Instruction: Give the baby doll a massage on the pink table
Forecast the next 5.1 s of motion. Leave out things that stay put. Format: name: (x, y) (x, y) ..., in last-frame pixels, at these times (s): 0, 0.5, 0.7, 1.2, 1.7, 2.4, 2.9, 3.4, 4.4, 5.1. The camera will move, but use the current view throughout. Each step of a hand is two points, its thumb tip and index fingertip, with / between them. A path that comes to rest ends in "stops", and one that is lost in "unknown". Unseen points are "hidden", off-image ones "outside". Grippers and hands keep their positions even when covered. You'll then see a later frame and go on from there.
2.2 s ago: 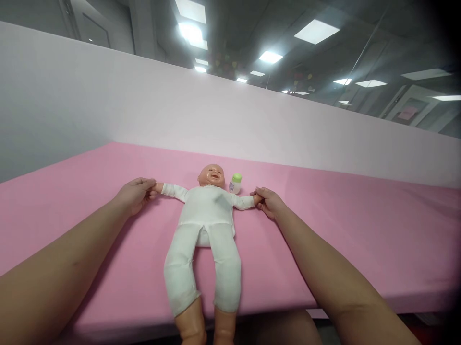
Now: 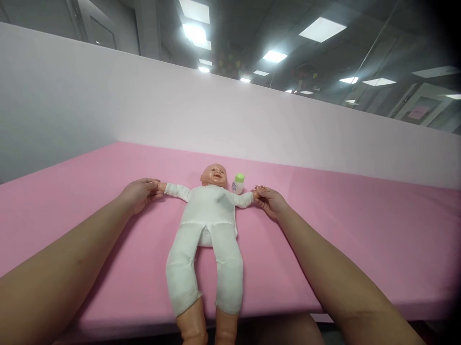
left hand: (160, 187)/(159, 182) (161, 182)/(158, 185) (159, 184)/(159, 184) (164, 187)/(160, 183) (162, 184)/(160, 184) (163, 187)/(161, 184) (162, 186)/(161, 185) (161, 188)/(161, 184) (164, 183)/(164, 180) (198, 206)/(207, 197)
right hand: (257, 191)/(258, 188) (258, 187)/(259, 193) (261, 185)/(258, 191) (255, 193)/(258, 190) (258, 186)/(258, 192) (257, 192)/(259, 188) (259, 186)/(259, 191) (253, 196)/(253, 189) (251, 191)/(255, 189) (228, 212)/(216, 205)

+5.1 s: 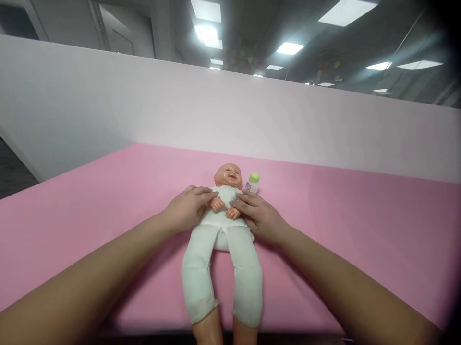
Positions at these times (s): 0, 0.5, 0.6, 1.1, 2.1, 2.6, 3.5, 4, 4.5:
left hand: (212, 206)/(221, 196) (199, 189)/(199, 184) (191, 186)/(187, 184) (181, 186)/(172, 180) (209, 198)/(216, 196) (183, 187)/(175, 179) (209, 203)/(216, 200) (206, 191)/(204, 187) (181, 184)/(173, 181)
right hand: (243, 213)/(230, 205) (261, 193)/(264, 178) (271, 186)/(276, 177) (269, 194)/(280, 185) (248, 208)/(240, 197) (271, 188)/(275, 184) (248, 214)/(237, 206) (262, 194)/(269, 174) (271, 198)/(278, 187)

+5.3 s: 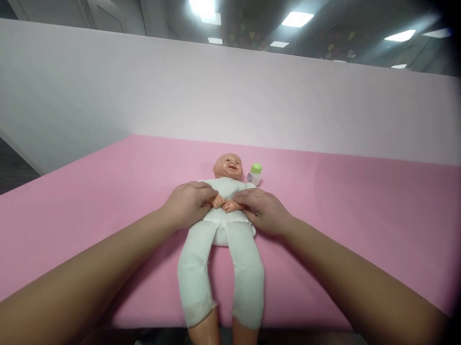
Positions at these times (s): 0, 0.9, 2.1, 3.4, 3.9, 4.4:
left hand: (208, 201)/(218, 201) (170, 177)/(165, 182) (208, 188)/(207, 177) (202, 197)/(218, 196) (181, 176)/(169, 163) (175, 183)/(169, 170)
right hand: (242, 208)/(231, 203) (272, 189)/(278, 181) (251, 189)/(258, 172) (242, 209)/(230, 203) (274, 176)/(284, 165) (270, 188)/(274, 183)

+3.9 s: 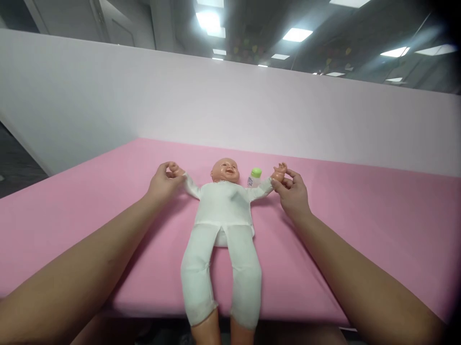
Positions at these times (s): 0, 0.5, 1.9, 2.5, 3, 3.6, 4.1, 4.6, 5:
left hand: (185, 177)/(175, 165) (179, 184)/(174, 172) (177, 181)/(167, 173) (188, 179)/(177, 158) (209, 197)/(221, 199) (183, 180)/(176, 169) (180, 183)/(175, 179) (210, 192)/(217, 179) (213, 197)/(223, 189)
right hand: (272, 180)/(283, 170) (269, 191)/(274, 187) (273, 188)/(284, 181) (268, 184)/(283, 167) (239, 215)/(232, 208) (271, 182)/(280, 171) (269, 194)/(278, 181) (249, 206)/(243, 196) (244, 211)/(234, 204)

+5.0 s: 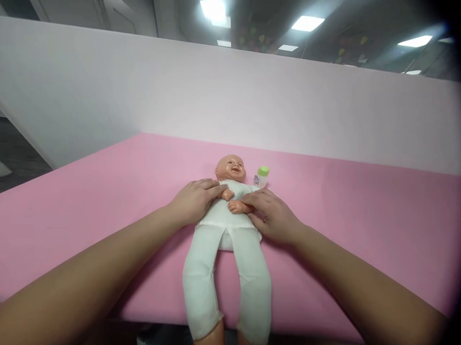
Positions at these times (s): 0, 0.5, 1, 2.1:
left hand: (217, 196)/(228, 188) (187, 175)/(180, 162) (189, 177)/(183, 160) unknown

